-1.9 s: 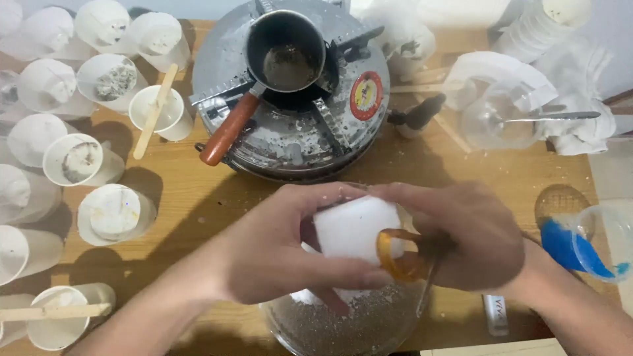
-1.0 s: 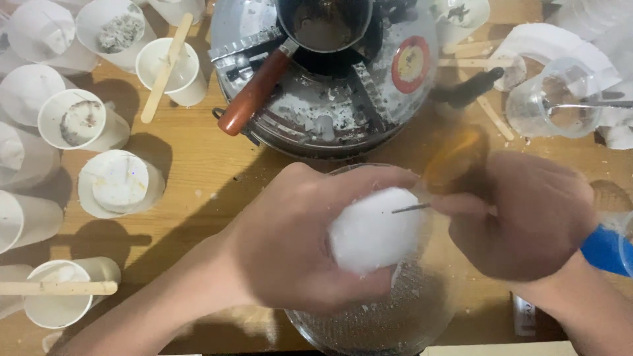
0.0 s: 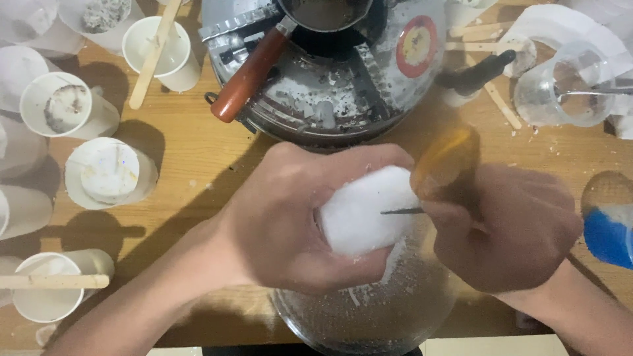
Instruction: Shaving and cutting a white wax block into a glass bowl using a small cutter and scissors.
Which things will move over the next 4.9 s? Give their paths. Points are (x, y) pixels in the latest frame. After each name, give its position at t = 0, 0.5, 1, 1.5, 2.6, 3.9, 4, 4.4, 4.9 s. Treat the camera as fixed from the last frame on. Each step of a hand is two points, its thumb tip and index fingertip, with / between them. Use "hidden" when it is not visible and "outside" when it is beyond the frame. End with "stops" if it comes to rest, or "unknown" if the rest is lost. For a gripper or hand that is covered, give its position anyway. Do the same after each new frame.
white wax block: (368, 211) (372, 215) (367, 227) (358, 220) (365, 224) (364, 224) stops
orange-handled scissors: (440, 196) (442, 200) (425, 215) (415, 228) (432, 220) (428, 220) (433, 214) (442, 207) (444, 211)
left hand: (385, 252)/(411, 193) (391, 255)/(421, 203) (377, 260)/(422, 189) (370, 254)/(414, 189) (371, 263)/(419, 190) (374, 264)/(415, 191) (378, 265)/(414, 185) (373, 268)/(410, 186) (372, 263)/(411, 204)
right hand: (438, 204)/(461, 202) (447, 214)/(477, 219) (436, 233)/(432, 204) (417, 230)/(450, 224) (383, 149)/(414, 169) (436, 227)/(463, 221) (431, 233)/(465, 225) (443, 222)/(470, 215) (443, 222)/(477, 231)

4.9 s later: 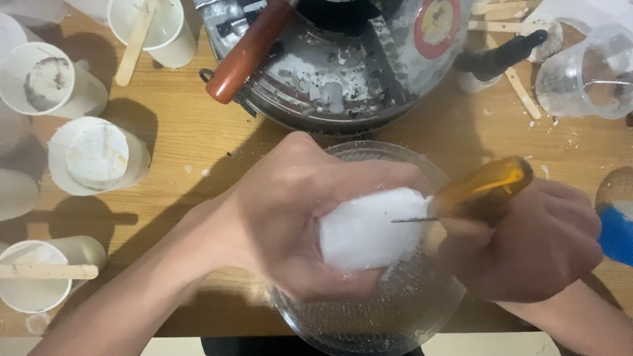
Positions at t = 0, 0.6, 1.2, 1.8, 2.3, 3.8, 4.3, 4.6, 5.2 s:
white wax block: (371, 229) (369, 221) (367, 216) (376, 216) (374, 224) (371, 224) (371, 220) (374, 230) (393, 203)
orange-handled scissors: (455, 208) (450, 212) (448, 211) (462, 190) (457, 198) (443, 205) (434, 219) (442, 211) (488, 184)
left hand: (380, 267)/(426, 204) (381, 262)/(436, 183) (379, 260)/(431, 186) (391, 264)/(432, 188) (383, 270)/(435, 197) (381, 258)/(425, 171) (400, 265)/(435, 200) (384, 266)/(436, 181) (386, 252)/(414, 142)
right hand: (456, 220)/(488, 229) (464, 215)/(486, 232) (449, 228)/(478, 217) (458, 211)/(481, 215) (464, 210)/(478, 226) (424, 140)/(440, 162) (461, 242)/(485, 224) (453, 224)/(463, 226) (503, 202)/(479, 204)

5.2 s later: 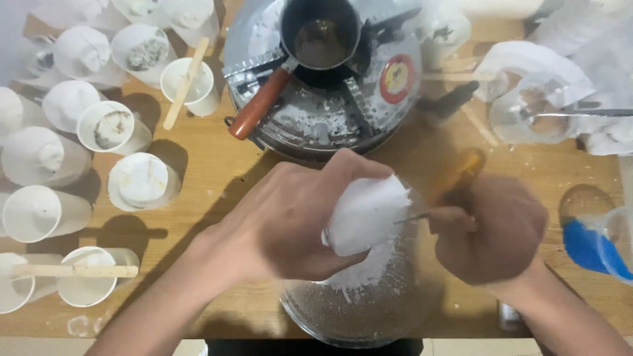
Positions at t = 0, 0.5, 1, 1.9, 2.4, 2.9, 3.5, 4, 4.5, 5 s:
white wax block: (367, 214) (368, 249) (357, 247) (334, 224) (364, 228) (363, 252) (416, 276) (403, 301) (399, 294) (391, 295)
orange-handled scissors: (441, 200) (430, 234) (425, 253) (482, 205) (460, 224) (443, 226) (446, 218) (411, 233) (399, 228) (395, 253)
left hand: (365, 251)/(379, 169) (393, 292)/(408, 201) (378, 309)/(403, 210) (390, 269)/(341, 180) (392, 255)/(356, 185) (413, 302)/(375, 216) (448, 321)/(430, 247) (435, 343)/(426, 258) (423, 336)/(410, 249) (418, 331)/(409, 262)
right hand: (447, 210)/(441, 217) (444, 264)/(438, 233) (439, 279)/(428, 242) (486, 203)/(482, 245) (463, 212)/(435, 218) (470, 196)/(492, 146) (496, 216)/(492, 161) (427, 355)/(433, 171) (396, 316)/(401, 161) (473, 293)/(434, 211)

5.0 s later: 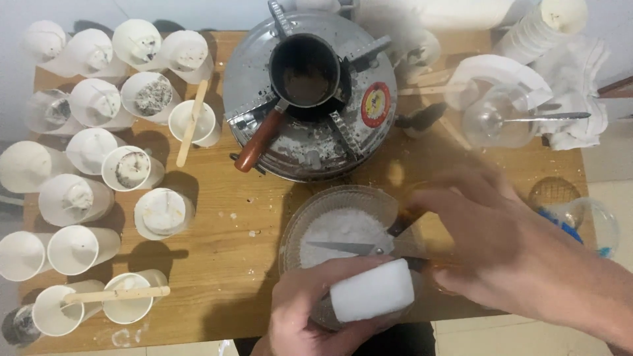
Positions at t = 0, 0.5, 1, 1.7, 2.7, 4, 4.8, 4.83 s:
white wax block: (372, 290) (330, 259) (350, 250) (361, 254) (382, 252) (361, 245) (341, 251) (341, 252)
orange-handled scissors: (382, 249) (501, 253) (433, 270) (448, 252) (433, 206) (405, 280) (397, 288) (397, 289)
left hand: (393, 315)/(384, 263) (357, 274)/(327, 235) (323, 262)/(335, 235) (379, 274)/(352, 237) (438, 312)/(380, 193) (373, 273)/(341, 221) (380, 272)/(322, 221) (379, 270)/(322, 221)
right hand: (447, 278)/(413, 211) (494, 296)/(540, 207) (403, 307)/(450, 254) (428, 278)/(446, 257) (395, 252)/(376, 226) (395, 342)/(421, 285) (380, 326)/(440, 322) (380, 326)/(438, 321)

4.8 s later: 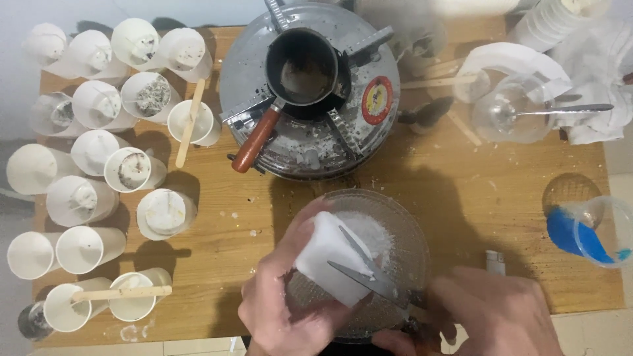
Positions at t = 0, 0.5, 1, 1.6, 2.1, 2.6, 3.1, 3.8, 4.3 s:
white wax block: (333, 259) (337, 271) (323, 280) (318, 266) (315, 265) (324, 274) (321, 274) (313, 265) (318, 267)
orange-handled scissors: (396, 294) (394, 299) (380, 307) (381, 304) (384, 300) (384, 297) (377, 297) (373, 291) (387, 285)
left hand: (375, 277)/(313, 228) (359, 292)/(312, 243) (320, 298)/(302, 236) (333, 264)/(290, 233) (344, 276)/(293, 235) (342, 312)/(300, 241) (338, 304)/(296, 240) (336, 264)/(287, 236) (314, 278)/(291, 238)
right hand: (377, 331)/(438, 329) (391, 355)/(430, 314) (387, 346)/(436, 329) (373, 346)/(437, 337) (376, 337)/(434, 333) (377, 354)/(412, 294) (368, 345)/(418, 309) (407, 315)/(424, 311) (381, 312)/(428, 311)

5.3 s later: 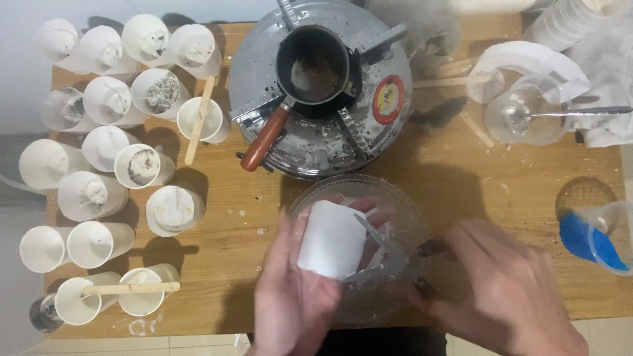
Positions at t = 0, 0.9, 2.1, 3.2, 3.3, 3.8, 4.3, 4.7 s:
white wax block: (332, 239) (333, 242) (332, 234) (330, 241) (325, 252) (329, 264) (325, 264) (321, 265)
orange-handled scissors: (402, 265) (393, 255) (394, 254) (390, 262) (401, 266) (389, 265) stops
left hand: (279, 216)/(338, 198) (308, 213)/(340, 203) (302, 207)/(337, 199) (295, 211)/(346, 208) (275, 221)/(344, 216) (263, 256)/(350, 230) (266, 250)/(349, 233) (257, 249)/(349, 236)
right hand: (403, 291)/(435, 251) (444, 252)/(455, 279) (431, 250)/(460, 271) (414, 272)/(438, 274) (409, 271)/(439, 260) (360, 280)/(424, 248) (371, 274)/(431, 277) (384, 271)/(442, 286)

